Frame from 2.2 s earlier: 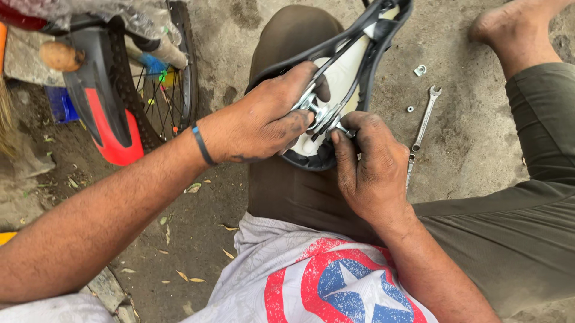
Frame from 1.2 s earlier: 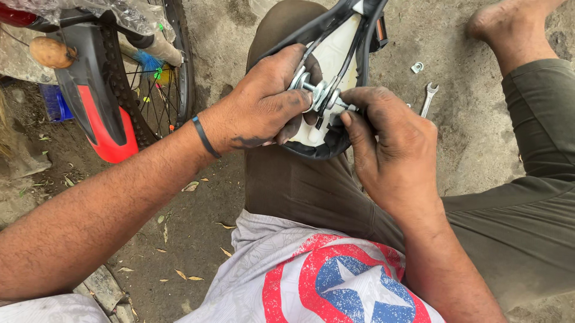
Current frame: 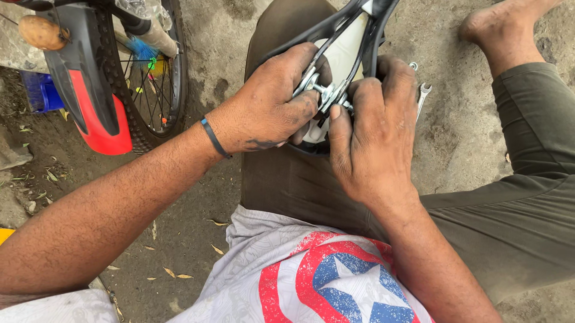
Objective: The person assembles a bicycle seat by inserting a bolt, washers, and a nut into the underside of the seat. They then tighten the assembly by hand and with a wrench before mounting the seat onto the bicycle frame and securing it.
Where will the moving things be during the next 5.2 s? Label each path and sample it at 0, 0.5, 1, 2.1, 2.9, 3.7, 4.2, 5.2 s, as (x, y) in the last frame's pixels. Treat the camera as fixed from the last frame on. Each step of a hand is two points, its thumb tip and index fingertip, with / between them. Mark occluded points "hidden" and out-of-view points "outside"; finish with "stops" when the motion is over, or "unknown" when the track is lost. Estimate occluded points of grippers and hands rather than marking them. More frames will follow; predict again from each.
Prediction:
black bicycle seat: (329, 74) (328, 72) (325, 73) (329, 78) (324, 78) (308, 94) (309, 93) (301, 95)
silver seat clamp with bolt: (326, 94) (323, 93) (319, 89) (322, 96) (320, 91) (296, 106) (297, 100) (292, 101)
left hand: (312, 96)/(322, 76) (309, 93)/(324, 79) (312, 90)/(322, 77) (316, 100)/(334, 73) (312, 95)/(331, 71) (285, 107)/(326, 85) (283, 104)/(325, 68) (282, 106)/(315, 59)
right hand: (339, 111)/(356, 98) (332, 126)/(349, 84) (334, 101)/(350, 97) (342, 85)/(353, 94) (352, 114)/(364, 93) (310, 132)/(336, 96) (309, 131)/(320, 66) (301, 132)/(311, 67)

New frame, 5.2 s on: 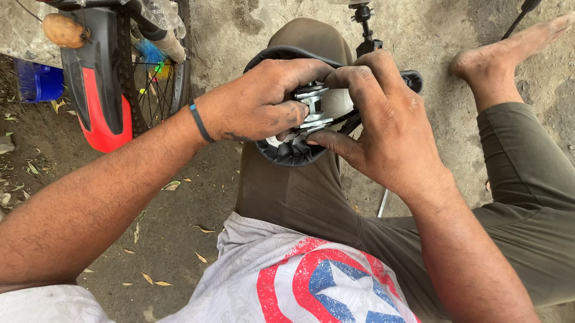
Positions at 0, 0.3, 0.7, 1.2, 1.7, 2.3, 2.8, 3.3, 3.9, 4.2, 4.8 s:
black bicycle seat: (322, 103) (324, 95) (320, 97) (316, 99) (318, 92) (320, 94) (326, 96) (336, 110) (326, 117) stops
silver seat clamp with bolt: (313, 108) (319, 99) (313, 102) (310, 111) (312, 105) (307, 106) (313, 106) (331, 123) (324, 131) stops
silver clamp washer: hidden hidden (406, 89) (406, 89) (406, 89) (406, 89) (434, 74) (493, 43) (341, 96) (340, 108) (334, 110)
left hand: (302, 112)/(338, 72) (305, 118)/(320, 58) (290, 128)/(307, 65) (306, 122)/(310, 85) (299, 109)/(309, 74) (292, 116)/(314, 74) (291, 120)/(312, 80) (308, 131)/(331, 99) (314, 118)/(325, 105) (318, 113)/(327, 95) (315, 128)/(331, 93)
right hand: (317, 138)/(336, 78) (316, 131)/(341, 80) (310, 132)/(337, 83) (308, 139)/(334, 91) (403, 108)/(411, 98) (411, 98)/(409, 99) (395, 96)/(403, 93) (491, 49)/(489, 37) (351, 105)/(362, 101) (345, 116)/(354, 105) (339, 130)/(345, 105)

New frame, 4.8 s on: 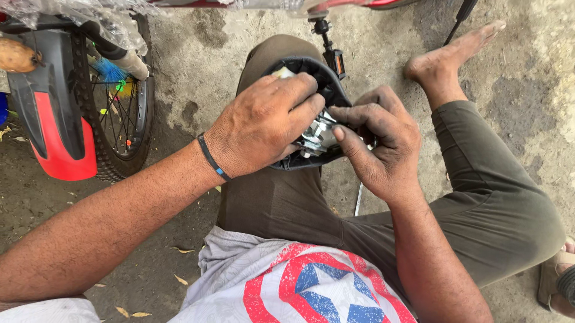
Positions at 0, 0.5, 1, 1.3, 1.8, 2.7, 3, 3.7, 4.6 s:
black bicycle seat: (314, 121) (314, 121) (322, 120) (323, 119) (324, 120) (324, 120) (322, 119) (324, 111) (304, 106)
silver seat clamp with bolt: (314, 136) (316, 131) (318, 133) (317, 134) (319, 133) (321, 138) (320, 136) (317, 125) (290, 119)
small silver nut: hidden hidden hidden (420, 138) (351, 104) hidden hidden (328, 100) (279, 92)
left hand: (305, 133)/(320, 98) (304, 133)/(320, 100) (305, 118)/(321, 100) (303, 119)/(320, 101) (304, 123)/(322, 102) (307, 126)/(323, 108) (307, 126)/(320, 108) (304, 131)/(317, 93) (294, 131)/(268, 83)
right hand: (329, 134)/(334, 110) (308, 155)/(334, 108) (423, 138)/(422, 116) (415, 142)/(409, 129) (351, 115)/(352, 101) (343, 127)/(343, 112) (350, 127)/(345, 113) (320, 142)/(338, 98) (311, 145)/(341, 124)

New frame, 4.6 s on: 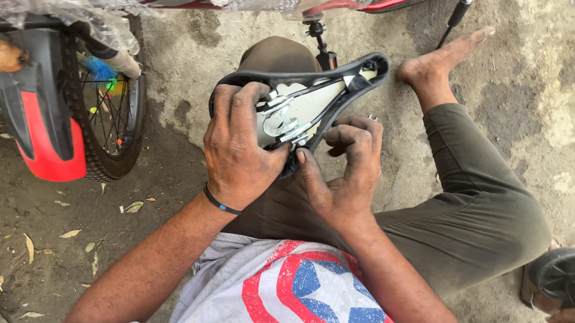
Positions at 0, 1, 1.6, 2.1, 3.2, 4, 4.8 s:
silver seat clamp with bolt: (284, 122) (288, 127) (290, 125) stops
small silver nut: (273, 95) (272, 102) (273, 101) (276, 101) hidden (281, 106) (278, 104)
left hand: (288, 134)/(262, 86) (273, 150)/(261, 99) (276, 115)/(265, 98) (258, 133)/(267, 98) (278, 100)/(268, 98) (294, 139)/(274, 104) (292, 127)/(268, 102)
right hand: (304, 149)/(334, 129) (302, 150)/(316, 138) (305, 148)/(319, 137) stops

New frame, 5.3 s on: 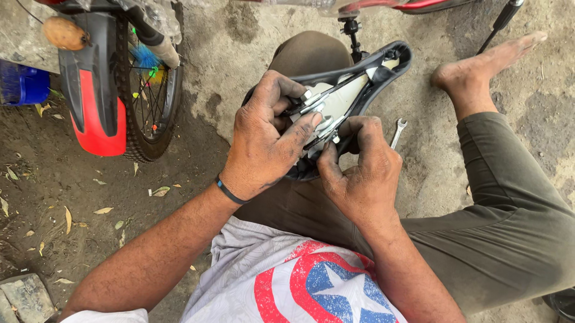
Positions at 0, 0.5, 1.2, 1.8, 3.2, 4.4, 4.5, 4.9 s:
black bicycle seat: (328, 106) (328, 103) (326, 105) (335, 94) (330, 93) (329, 88) (322, 91) (310, 100)
silver seat clamp with bolt: (321, 118) (320, 117) (321, 118) (327, 103) (332, 95) (333, 85) (328, 89) (317, 93)
small silver nut: (306, 95) (304, 93) hidden hidden (327, 69) (335, 61) (331, 69) (317, 71)
left hand: (318, 114)/(300, 94) (319, 112)/(299, 92) (319, 117)/(303, 90) (326, 98)/(321, 64) (330, 87)/(321, 61) (330, 82)/(327, 56) (324, 88)/(319, 63) (313, 92)/(309, 67)
right hand: (330, 142)/(345, 131) (327, 149)/(343, 132) (332, 142)/(344, 130) (339, 134)/(345, 123) (329, 132)/(357, 99) (321, 128)/(353, 96) (316, 128)/(345, 100) (303, 126)/(335, 101)

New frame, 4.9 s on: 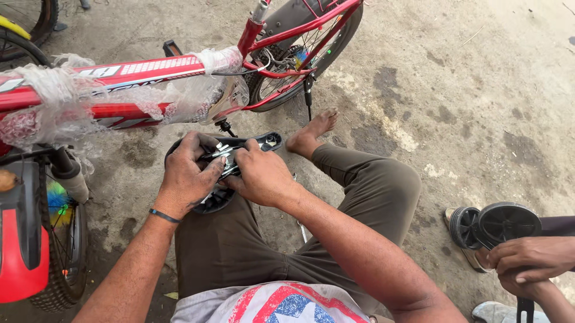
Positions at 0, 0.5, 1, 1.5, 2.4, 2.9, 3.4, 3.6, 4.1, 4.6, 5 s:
black bicycle seat: (223, 166) (233, 172) (236, 167) (235, 172) (230, 178) (233, 176) (235, 174) stops
silver seat clamp with bolt: (226, 160) (228, 173) (232, 170) (234, 173) (230, 177) (234, 175) (233, 174) stops
small silver nut: (219, 146) (219, 158) hidden hidden hidden hidden hidden hidden hidden hidden hidden
left hand: (223, 159)/(214, 146) (214, 158)/(216, 156) (213, 160)/(217, 154) (220, 159)/(221, 157) (215, 161)/(223, 156) (220, 165)/(228, 160) (219, 163)/(222, 157) (217, 160)/(220, 156) (212, 161)/(220, 154) (216, 158)/(224, 150) (214, 160)/(221, 154)
right hand: (226, 186)/(240, 161) (235, 196)/(244, 173) (237, 194)/(246, 169) (238, 194)/(246, 169) (236, 200)/(243, 174) (239, 197)/(247, 171) stops

